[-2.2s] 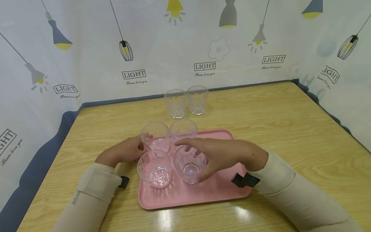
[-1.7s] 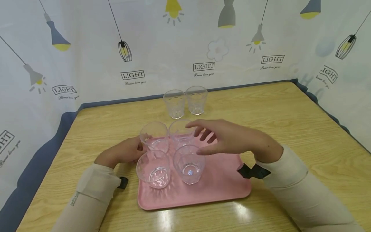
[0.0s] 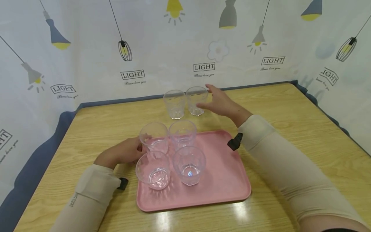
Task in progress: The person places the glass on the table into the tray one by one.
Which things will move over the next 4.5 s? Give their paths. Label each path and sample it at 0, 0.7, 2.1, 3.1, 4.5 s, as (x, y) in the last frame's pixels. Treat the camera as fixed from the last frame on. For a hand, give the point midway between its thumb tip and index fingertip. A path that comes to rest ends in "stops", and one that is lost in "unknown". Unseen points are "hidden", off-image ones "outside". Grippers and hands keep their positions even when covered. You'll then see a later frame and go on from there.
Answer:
clear glass tumbler: (197, 101) (197, 101) (197, 101) (205, 105) (213, 127)
right hand: (201, 95) (200, 95) (198, 96) (206, 100) (211, 124)

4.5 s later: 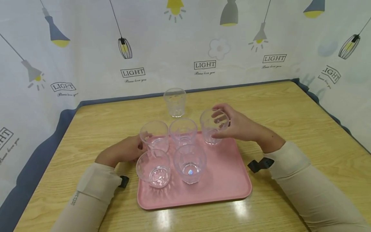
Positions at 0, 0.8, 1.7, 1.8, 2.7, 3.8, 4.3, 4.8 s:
clear glass tumbler: (213, 126) (215, 130) (216, 134) stops
right hand: (212, 122) (213, 127) (213, 130) (213, 130) (212, 129) (208, 104) (195, 98) (190, 95)

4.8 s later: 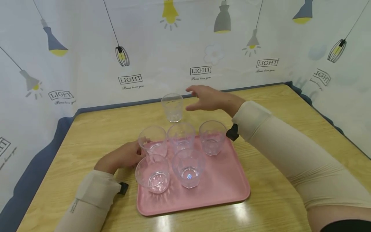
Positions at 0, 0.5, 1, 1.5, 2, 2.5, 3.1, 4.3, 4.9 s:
clear glass tumbler: (173, 108) (173, 108) (173, 108) (173, 108) (172, 108) (173, 108) (174, 108) (175, 99) (178, 89)

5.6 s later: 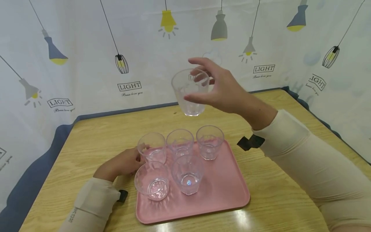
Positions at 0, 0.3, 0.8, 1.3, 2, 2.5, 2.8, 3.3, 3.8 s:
clear glass tumbler: (191, 92) (193, 103) (210, 133) (219, 146) (218, 157) (218, 160) (220, 165) (220, 169) (221, 169)
right hand: (187, 82) (191, 95) (208, 126) (216, 140) (212, 155) (214, 158) (213, 161) stops

